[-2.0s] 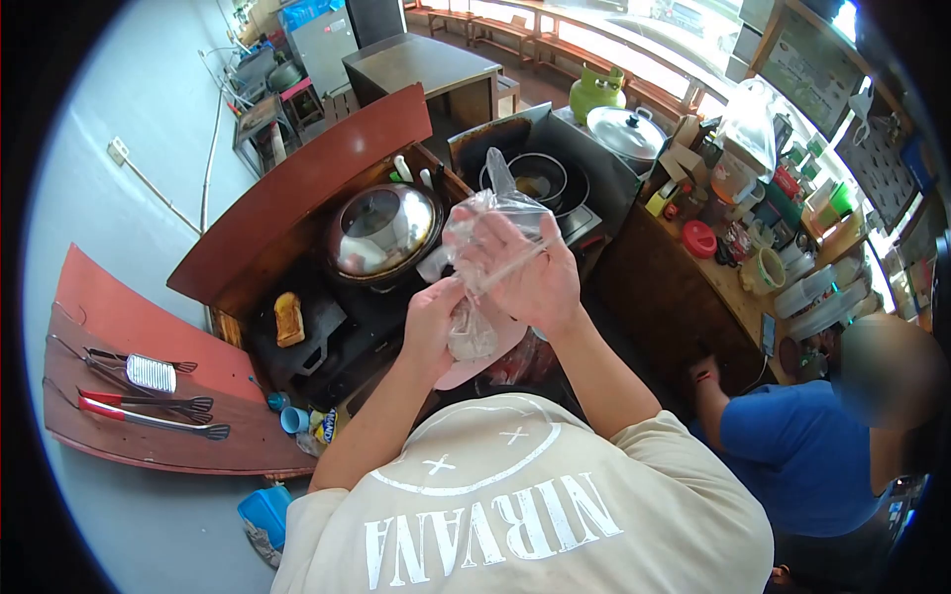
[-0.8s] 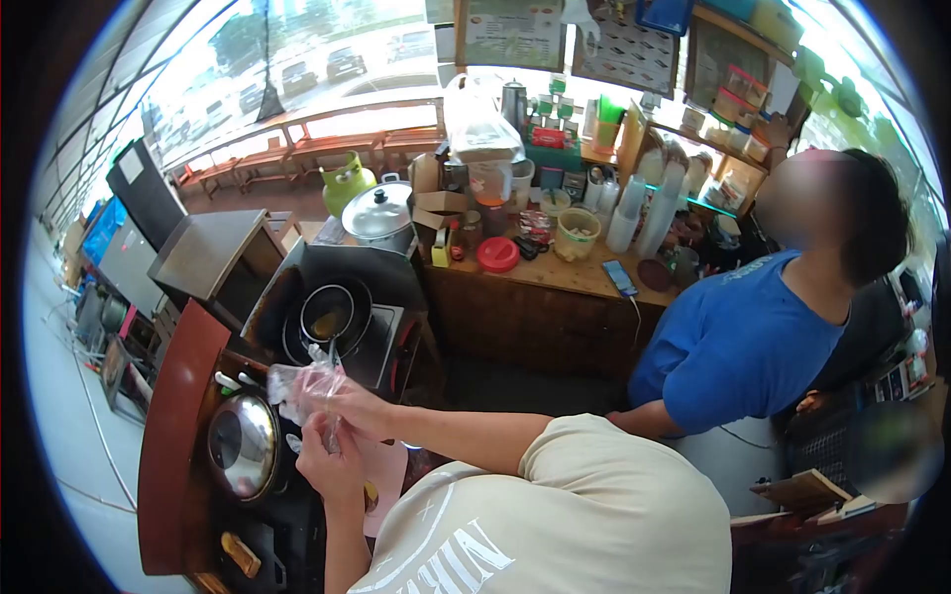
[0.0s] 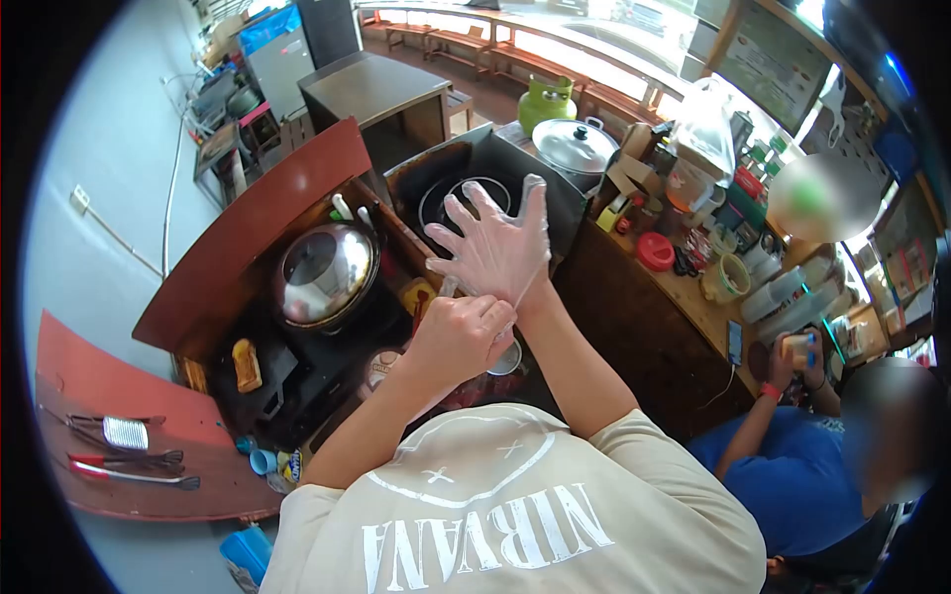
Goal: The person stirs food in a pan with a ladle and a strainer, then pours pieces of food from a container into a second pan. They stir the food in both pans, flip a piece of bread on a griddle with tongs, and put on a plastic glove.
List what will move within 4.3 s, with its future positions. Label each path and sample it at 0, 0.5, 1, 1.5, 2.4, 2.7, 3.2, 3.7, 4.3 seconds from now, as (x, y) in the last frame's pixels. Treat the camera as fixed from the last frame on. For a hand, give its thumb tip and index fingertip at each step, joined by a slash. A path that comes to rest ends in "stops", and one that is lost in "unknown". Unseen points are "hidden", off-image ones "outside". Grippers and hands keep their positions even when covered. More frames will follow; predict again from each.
left hand: (507, 326)/(502, 316) (382, 267)/(399, 260) (381, 325)/(383, 300) (351, 305)/(370, 293) (337, 304)/(384, 289) (381, 313)/(398, 312) (298, 310)/(348, 263) (212, 347)/(237, 284) (199, 409)/(184, 377)
right hand: (538, 191)/(472, 182) (408, 288)/(422, 256) (445, 247)/(460, 252) (370, 323)/(385, 311) (386, 368)/(384, 359) (384, 372)/(383, 362) (371, 381)/(372, 367) (319, 430)/(316, 423) (321, 467)/(322, 468)

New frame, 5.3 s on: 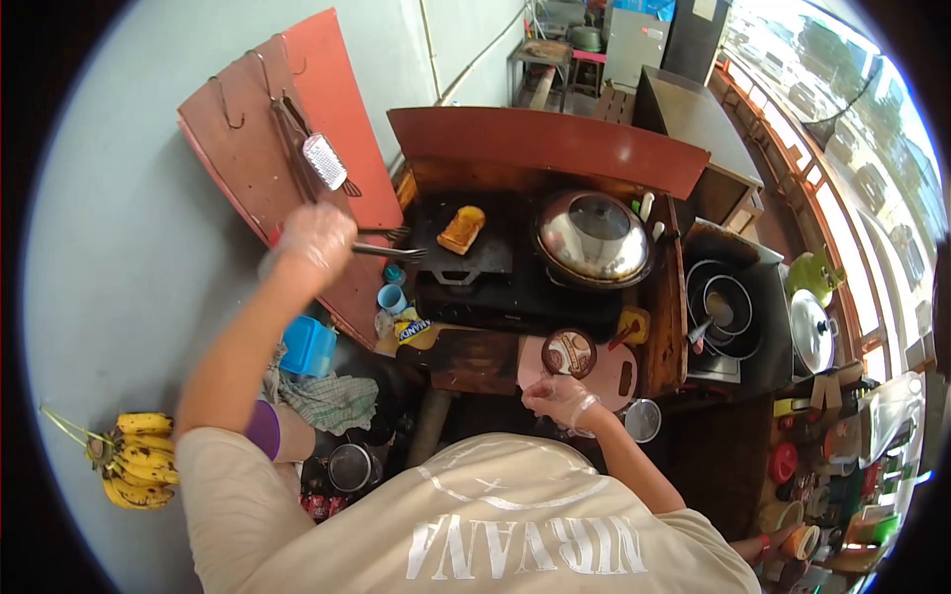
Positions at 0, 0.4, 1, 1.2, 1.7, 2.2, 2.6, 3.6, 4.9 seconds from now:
metal tongs with red handle: (351, 241) (417, 291) (435, 270) (434, 263) (408, 261) (415, 302) (416, 260) (401, 303) (416, 271)
slice of toasted bread: (461, 229) (461, 229) (461, 229) (460, 222) (446, 228) (449, 230) (440, 214) (447, 234) (450, 219)
left hand: (339, 245)/(332, 242) (404, 308)/(406, 303) (429, 274)/(432, 289) (432, 265)/(428, 278) (384, 281)/(383, 259) (403, 314)/(405, 328) (406, 280)/(405, 281) (394, 334)/(396, 339) (413, 280)/(411, 293)
right hand: (528, 404)/(529, 401) (532, 411)/(536, 412) (553, 429)/(560, 429) (551, 428)/(559, 427) (550, 429)/(559, 427) (571, 443)/(582, 439) (581, 452)/(592, 449) (552, 435)/(560, 428) (550, 443)/(562, 441)

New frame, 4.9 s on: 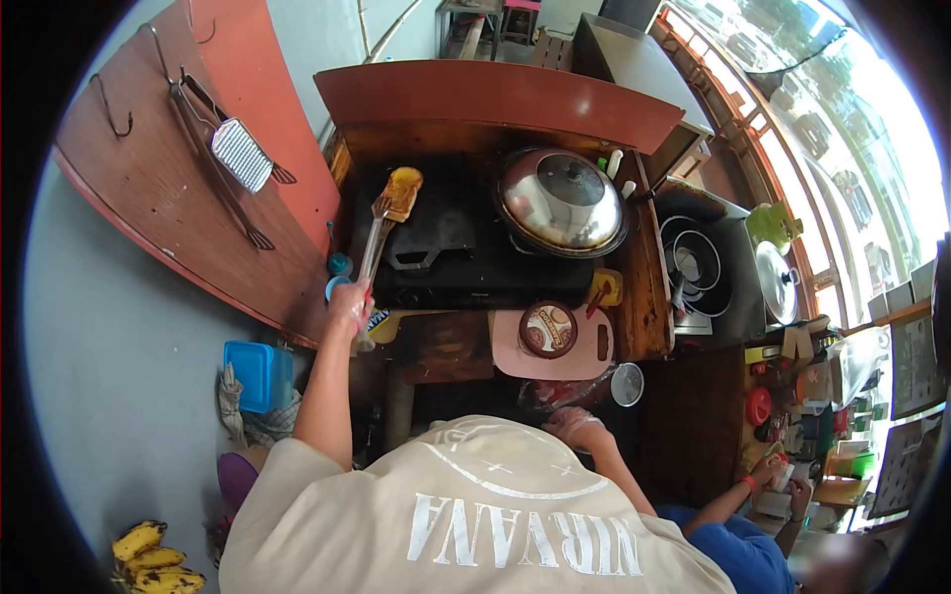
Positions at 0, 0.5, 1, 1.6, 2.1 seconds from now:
metal tongs with red handle: (369, 261) (354, 320) (348, 359) (378, 343) (438, 330)
domed steel and glass pan lid: (560, 200) (560, 200) (552, 192) (604, 156) (744, 253)
left hand: (368, 275)/(369, 290) (356, 363)/(355, 381) (359, 403)/(358, 416) (376, 389)/(372, 391) (413, 354)/(408, 328)
right hand: (548, 428)/(556, 422) (570, 188)/(575, 186) (553, 157)/(565, 158) (632, 119)/(648, 125) (776, 234)/(782, 242)

